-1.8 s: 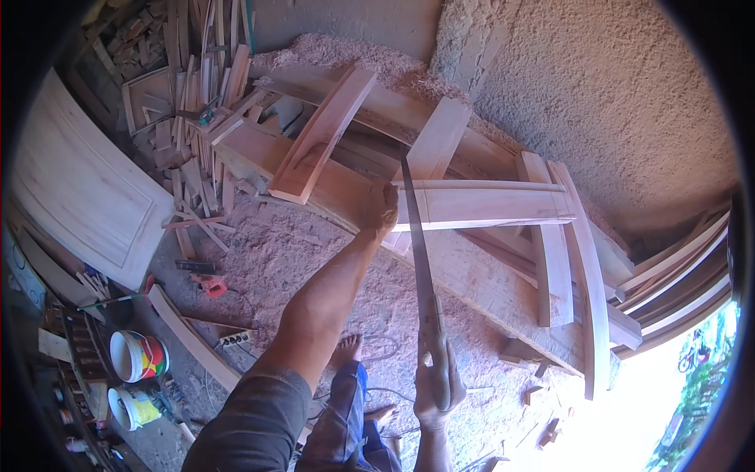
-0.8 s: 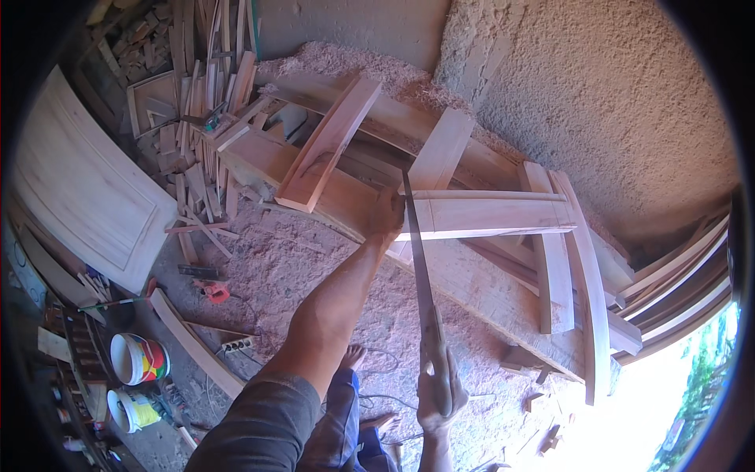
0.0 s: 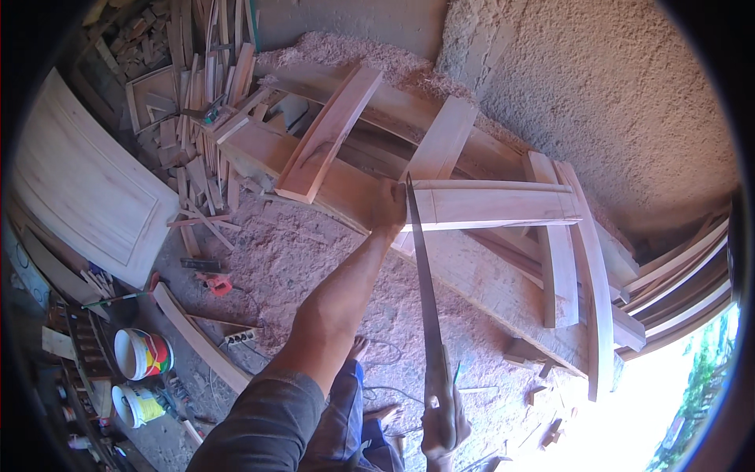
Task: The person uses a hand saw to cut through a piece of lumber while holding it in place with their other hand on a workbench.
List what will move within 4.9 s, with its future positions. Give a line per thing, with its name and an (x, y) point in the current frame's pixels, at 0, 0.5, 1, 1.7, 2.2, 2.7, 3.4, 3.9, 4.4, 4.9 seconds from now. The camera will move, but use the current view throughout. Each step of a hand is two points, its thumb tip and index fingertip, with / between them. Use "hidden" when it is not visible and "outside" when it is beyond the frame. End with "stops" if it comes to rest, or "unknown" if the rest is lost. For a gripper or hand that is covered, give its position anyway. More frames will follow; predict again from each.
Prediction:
hand saw: (432, 330) (433, 339) (429, 337) (418, 251) (421, 258) (412, 267) (422, 315) (420, 302) (422, 280) (418, 269)
left hand: (401, 187)/(397, 189) (396, 180)/(396, 182) (393, 179)/(392, 181) (390, 178)/(388, 177) (397, 184)/(393, 181) (387, 179)/(382, 174) (403, 196)/(399, 191) (398, 181)/(398, 183) (398, 180)/(399, 177) (396, 176)/(394, 177)
right hand: (429, 402)/(447, 378) (430, 411)/(446, 391) (429, 408)/(441, 383) (416, 304)/(430, 277) (424, 316)/(434, 290) (417, 330)/(427, 303) (422, 389)/(433, 366) (418, 378)/(430, 356) (424, 350)/(429, 322) (418, 337)/(432, 313)

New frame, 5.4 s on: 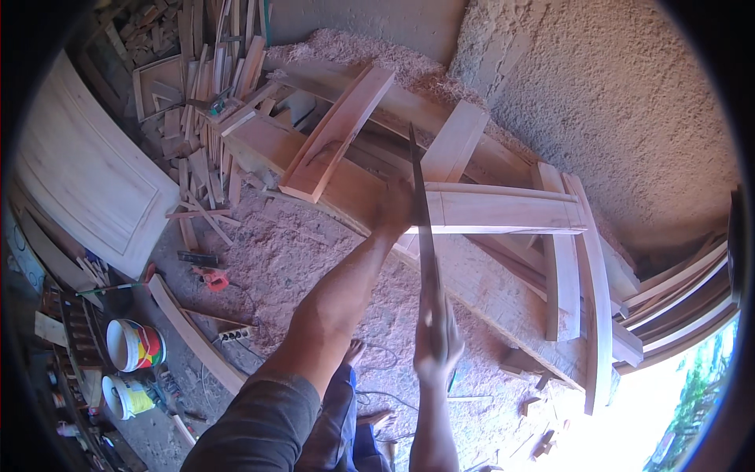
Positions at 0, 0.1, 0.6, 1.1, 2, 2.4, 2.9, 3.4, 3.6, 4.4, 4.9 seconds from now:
hand saw: (427, 260) (422, 245) (425, 261) (427, 284) (501, 286) (537, 291) (582, 221) (551, 158) (543, 134) (475, 114) (502, 138)
pale grooved plank with pencil marks: (492, 210) (487, 208) (486, 210) (486, 209) (498, 207) (520, 200) (499, 204) (480, 182) (416, 130) (298, 107) (315, 95)
left hand: (406, 183)/(404, 184) (404, 182)/(400, 182) (405, 184)/(400, 182) (407, 182)/(402, 181) (401, 194)/(397, 184) (450, 231)/(451, 196) (486, 248)/(500, 199) (464, 236)/(468, 191) (409, 190)/(401, 147) (294, 131)/(281, 110) (380, 123)/(378, 112)
right hand: (422, 323)/(438, 298) (419, 309)/(435, 283) (423, 323)/(438, 296) (425, 349)/(442, 324) (479, 396)/(509, 373) (510, 393)/(538, 374) (582, 307)/(596, 289) (570, 266)/(579, 253) (555, 246)/(564, 234) (481, 193)/(499, 157) (497, 213)/(521, 188)

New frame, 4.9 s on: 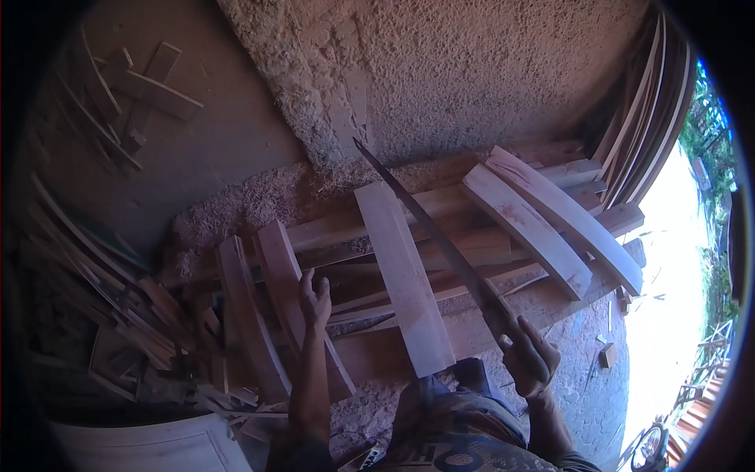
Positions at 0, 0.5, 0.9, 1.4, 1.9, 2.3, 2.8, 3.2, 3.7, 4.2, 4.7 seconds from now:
hand saw: (462, 269) (521, 286) (513, 293) (511, 277) (558, 274) (578, 269) (591, 278) (624, 277) (616, 292) (583, 292) (582, 297)
reddish grooved plank: (297, 307) (309, 307) (327, 315) (379, 296) (429, 283) (484, 288) stops
pale wide plank: (403, 277) (403, 277) (403, 277) (403, 277) (403, 277) (490, 257) (482, 253) (514, 251) (511, 277) (517, 282) (514, 284)
left hand: (325, 280)/(312, 268) (315, 301)/(286, 293) (311, 314)/(299, 312) (354, 290)/(359, 298) (405, 278)/(405, 286) (460, 258)/(448, 244) (500, 284)/(482, 266) (528, 267)/(505, 250) (509, 240)/(489, 252) (531, 249)/(527, 246) (529, 240)/(524, 243)
right hand: (508, 351)/(514, 326) (543, 360)/(552, 334) (538, 369)/(552, 345) (545, 351)/(552, 330) (583, 338)/(590, 315) (599, 334)/(606, 310) (606, 350)/(614, 331) (625, 350)/(633, 336) (625, 353)/(631, 337) (601, 349)/(610, 329) (599, 349)/(604, 332)

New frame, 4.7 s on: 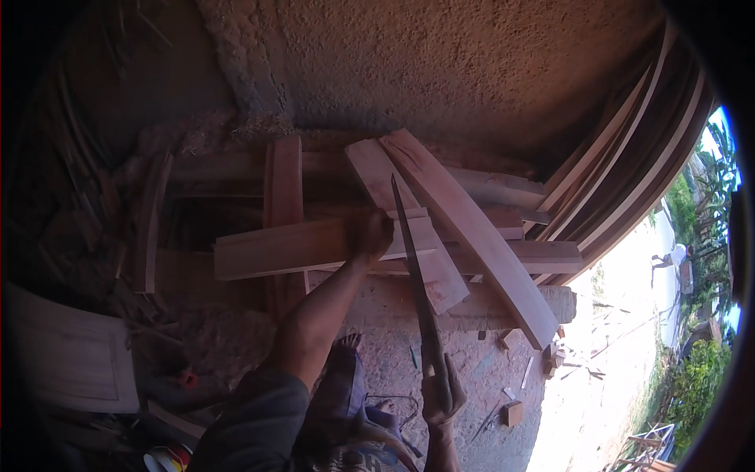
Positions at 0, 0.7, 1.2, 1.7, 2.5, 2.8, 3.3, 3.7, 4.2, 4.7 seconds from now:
hand saw: (422, 301) (418, 305) (418, 305) (421, 309) (424, 336) (420, 298) (419, 297) (426, 330) (420, 313) (417, 294)
pale wide plank: (324, 244) (332, 252) (332, 254) stops
right hand: (429, 377)/(442, 359) (425, 376)/(439, 356) (427, 373)/(438, 354) (425, 378)/(443, 356) (431, 405)/(444, 386) (423, 354)/(442, 330) (428, 356)/(442, 334) (430, 402)/(447, 381) (427, 380)/(437, 358) (424, 360)/(436, 338)

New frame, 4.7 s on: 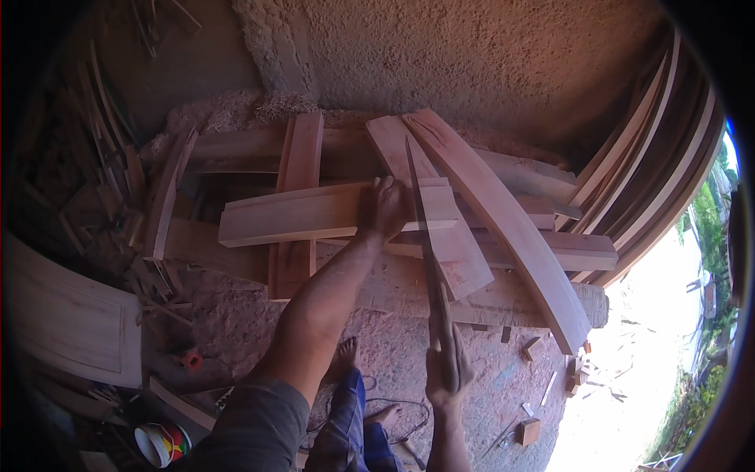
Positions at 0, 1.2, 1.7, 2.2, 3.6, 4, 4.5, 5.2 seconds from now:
hand saw: (431, 271) (427, 277) (428, 290) (423, 286) (435, 260) (466, 300) (461, 304) (458, 300)
left hand: (402, 196)/(400, 194) (395, 195)/(396, 191) (394, 195)/(394, 192) (388, 197)/(390, 193) (396, 195)/(395, 189) (403, 204)/(405, 194) (429, 194)/(425, 195) (431, 193)/(423, 196)
right hand: (433, 352)/(450, 324) (430, 359)/(444, 338) (428, 374)/(441, 349) (424, 366)/(436, 340) (442, 339)/(457, 310) (450, 397)/(476, 374) (449, 390)/(475, 369) (451, 380)/(476, 357)

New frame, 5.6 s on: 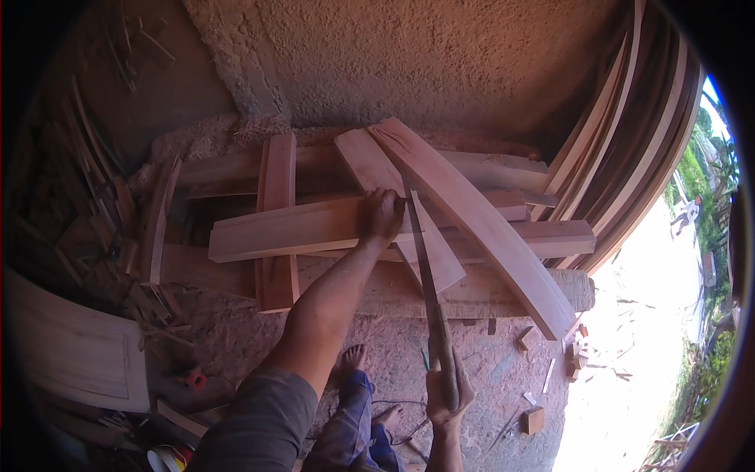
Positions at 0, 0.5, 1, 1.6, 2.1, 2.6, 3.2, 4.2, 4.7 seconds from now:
hand saw: (429, 295) (431, 296) (426, 273) (428, 293) (427, 303) (428, 319) (429, 327) (425, 302) (424, 290)
right hand: (431, 371)/(453, 348) (430, 369)/(452, 345) (429, 340)/(446, 312) (433, 369)/(447, 340) (434, 379)/(447, 353) (431, 399)/(442, 368) (432, 397)/(439, 368) (428, 381)/(438, 352) (428, 363)/(437, 343)

